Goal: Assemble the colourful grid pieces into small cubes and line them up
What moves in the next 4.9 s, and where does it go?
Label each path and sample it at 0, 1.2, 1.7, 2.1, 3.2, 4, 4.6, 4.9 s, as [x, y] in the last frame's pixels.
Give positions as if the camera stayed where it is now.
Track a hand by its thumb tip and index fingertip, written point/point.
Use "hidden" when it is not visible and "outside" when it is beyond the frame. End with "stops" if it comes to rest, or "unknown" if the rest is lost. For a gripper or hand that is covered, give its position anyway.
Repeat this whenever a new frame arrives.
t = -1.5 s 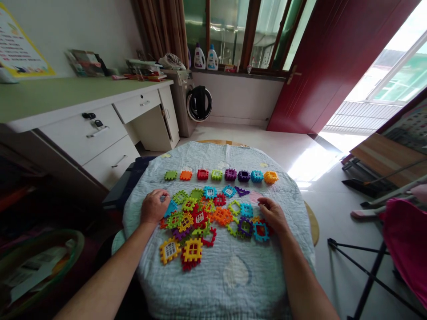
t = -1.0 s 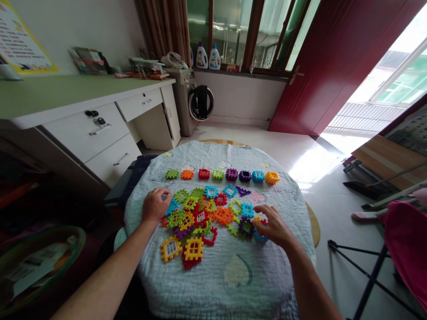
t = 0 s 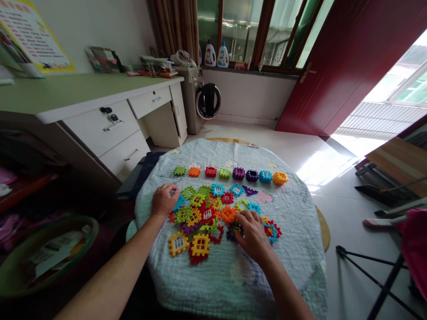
light blue square frame piece: [271, 232] [270, 231] [265, 211] [256, 208] [267, 172] stops
light blue grid piece: [254, 208] [254, 208] [254, 208] [254, 211] [266, 175] stops
dark purple square frame piece: [234, 232] [235, 217] stops
right hand: [238, 230]/[232, 221] [269, 235]/[266, 218] [260, 219]/[259, 205] [254, 217]/[252, 203] [268, 178]/[265, 169] [267, 177]/[263, 165] [268, 200]/[266, 198] [268, 201]/[266, 199]

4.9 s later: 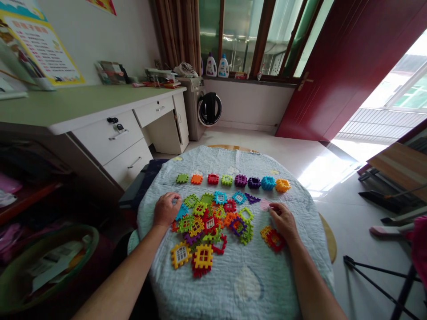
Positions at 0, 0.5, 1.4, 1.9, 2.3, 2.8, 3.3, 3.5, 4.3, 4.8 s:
light blue piece with white window: [220, 198] [220, 198] [243, 188] [240, 198] [238, 198] [235, 201] [258, 192] [267, 181] [267, 181] hidden
light blue piece with white window: [239, 198] [239, 198] [239, 198] [239, 198] [239, 198] [239, 198] [239, 198] [252, 200] [252, 204] [268, 179]
right hand: [271, 209]/[269, 207] [220, 206]/[218, 193] [238, 190]/[242, 181] [243, 202]/[246, 195] [239, 198]/[239, 193] [235, 201]/[238, 196] [253, 197]/[256, 186] [255, 206]/[255, 196] [250, 211]/[252, 200] [275, 186]/[270, 175]

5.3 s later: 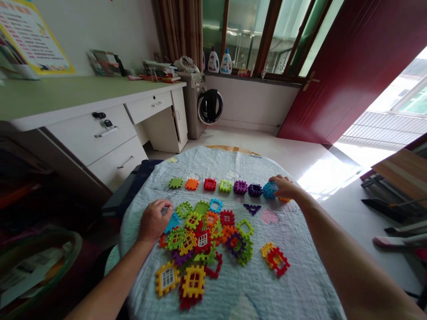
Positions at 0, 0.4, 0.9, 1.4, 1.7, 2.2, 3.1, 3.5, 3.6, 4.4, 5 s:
light blue solid square piece: [172, 222] [172, 222] [172, 222] [172, 222] [172, 222] [172, 224] [195, 228] [195, 228] [195, 228] [195, 228] [197, 226]
light blue square frame piece: [216, 205] [216, 205] [216, 205] [216, 205] [216, 205] [216, 205] [216, 205] [220, 205] [220, 205] [196, 225] [197, 225]
left hand: [170, 208]/[171, 209] [169, 208]/[171, 208] [170, 208]/[171, 209] [169, 204]/[171, 208] [172, 207]/[172, 208] [165, 237]/[174, 224] [209, 210]/[211, 206] [214, 212]/[221, 205] [216, 209]/[222, 204] [194, 225]/[198, 214] [193, 237]/[199, 219]
right hand: [277, 194]/[268, 183] [277, 193]/[272, 177] [279, 222]/[277, 217] stops

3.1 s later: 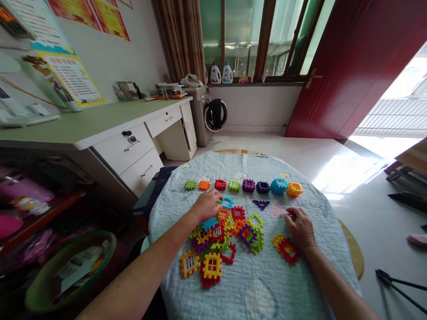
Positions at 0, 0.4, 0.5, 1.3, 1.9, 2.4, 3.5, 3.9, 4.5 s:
light blue solid square piece: [209, 223] [209, 223] [209, 223] [210, 224] [212, 221] [235, 214] [236, 211] [236, 210] [246, 203]
light blue square frame piece: [228, 203] [231, 203] [231, 202] [210, 219] [212, 218] [235, 212] [236, 210] [236, 209] [246, 202]
left hand: [221, 206]/[223, 203] [225, 208]/[232, 202] [227, 206]/[233, 201] [209, 218]/[212, 210] [209, 229]/[212, 213] [234, 223]/[236, 210] [234, 221]/[240, 202] [234, 219]/[238, 201] [227, 212]/[230, 193]
right hand: [287, 215]/[286, 212] [287, 215]/[286, 212] [287, 215]/[286, 213] [287, 215]/[286, 212] [287, 215]/[286, 212] [246, 225]/[242, 201] [243, 221]/[235, 206] [242, 221]/[234, 207] [249, 212]/[242, 199]

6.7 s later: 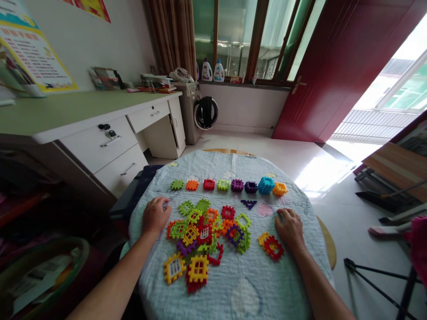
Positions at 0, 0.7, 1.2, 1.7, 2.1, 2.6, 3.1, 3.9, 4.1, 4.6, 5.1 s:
dark purple square frame piece: [236, 235] [236, 235] [236, 235] [236, 235] [236, 235] [236, 235] [235, 234] [234, 233] [234, 232] [250, 193] [250, 185]
red piece with white window: [204, 233] [204, 233] [204, 233] [204, 233] [207, 232] [211, 231] [214, 229] [216, 223] stops
yellow cross grid piece: [190, 235] [190, 235] [190, 235] [190, 235] [192, 233] [195, 230] [200, 221] stops
lime green grid piece: [207, 246] [207, 246] [207, 246] [207, 246] [210, 243] [213, 238] [216, 234] [220, 236] stops
right hand: [279, 218]/[277, 212] [279, 217]/[278, 212] [278, 218]/[277, 212] [246, 220]/[242, 214] [189, 255]/[184, 238] [201, 228]/[199, 232] [215, 214]/[215, 215] [235, 244]/[235, 228] [236, 243]/[233, 230] [253, 205]/[249, 193] [255, 187]/[250, 183]

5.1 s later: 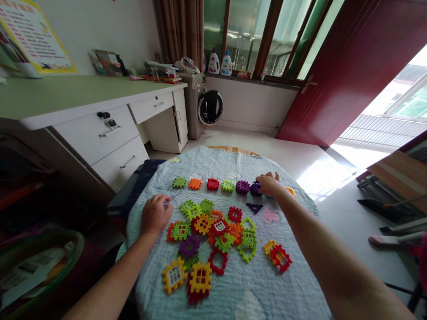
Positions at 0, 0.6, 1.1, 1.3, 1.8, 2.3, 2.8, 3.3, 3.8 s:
dark purple triangle piece: [254, 208] [254, 208] [254, 208] [257, 209] [259, 210] [258, 187] stops
right hand: [262, 190]/[257, 185] [260, 190]/[255, 183] [257, 213]/[254, 210] [262, 215]/[257, 210] [267, 217]/[266, 219] [258, 191]/[262, 195] [257, 188]/[259, 193] [278, 208]/[279, 208] [279, 217]/[281, 213]

